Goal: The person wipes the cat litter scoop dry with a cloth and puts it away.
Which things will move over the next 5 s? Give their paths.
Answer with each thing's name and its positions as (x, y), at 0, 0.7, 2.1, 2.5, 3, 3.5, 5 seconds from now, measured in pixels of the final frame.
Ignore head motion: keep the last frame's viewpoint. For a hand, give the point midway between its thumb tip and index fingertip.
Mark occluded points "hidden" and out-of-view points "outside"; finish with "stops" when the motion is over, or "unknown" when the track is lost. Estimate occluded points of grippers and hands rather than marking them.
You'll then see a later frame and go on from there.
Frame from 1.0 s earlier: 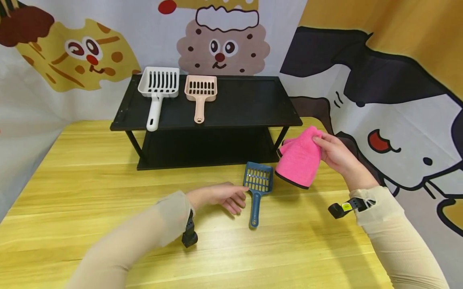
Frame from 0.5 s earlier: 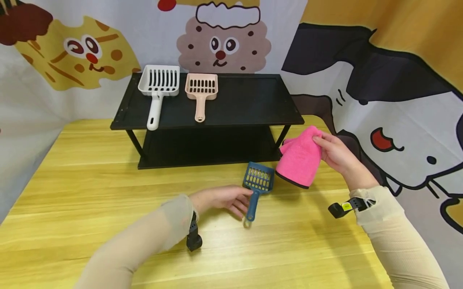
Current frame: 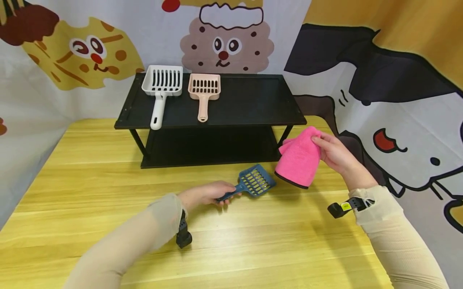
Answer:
blue cat litter scoop: (251, 184) (234, 171) (233, 164) (234, 163) (230, 164) (232, 172) (217, 155)
pink cloth with black trim: (300, 159) (293, 163) (255, 164) (258, 163) (265, 171) (252, 160) (254, 175)
left hand: (239, 193) (217, 178) (218, 171) (219, 169) (213, 172) (212, 177) (203, 166)
right hand: (311, 138) (302, 141) (247, 167) (249, 168) (258, 162) (246, 149) (261, 156)

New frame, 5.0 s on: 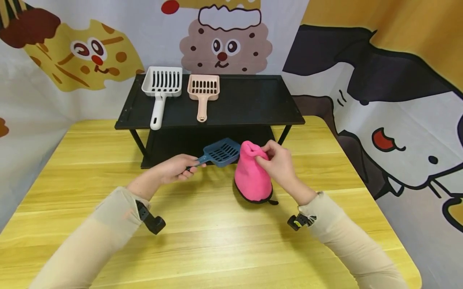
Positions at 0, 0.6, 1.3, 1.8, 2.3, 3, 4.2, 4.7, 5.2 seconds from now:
blue cat litter scoop: (216, 155) (222, 153) (222, 177) (228, 182) (224, 176) (230, 179) (219, 172) (235, 159) (248, 119)
pink cloth with black trim: (252, 174) (244, 174) (259, 163) (244, 171) (253, 171) (233, 173) (262, 172) (290, 172) (293, 174)
left hand: (203, 165) (211, 165) (198, 182) (203, 181) (199, 178) (206, 178) (197, 175) (211, 168) (235, 135)
right hand: (259, 155) (253, 156) (261, 145) (234, 158) (245, 152) (236, 151) (268, 149) (298, 147) (301, 151)

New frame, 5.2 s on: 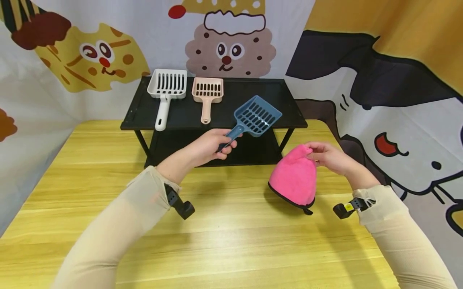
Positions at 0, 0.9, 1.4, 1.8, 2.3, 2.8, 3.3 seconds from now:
blue cat litter scoop: (252, 121) (250, 112) (251, 110) (250, 101) (250, 99) (250, 94) (250, 94)
left hand: (238, 137) (243, 134) (251, 135) (256, 129) (256, 130) (258, 125) (260, 144)
right hand: (304, 154) (306, 155) (308, 157) (309, 158) (308, 158) (310, 159) (314, 158)

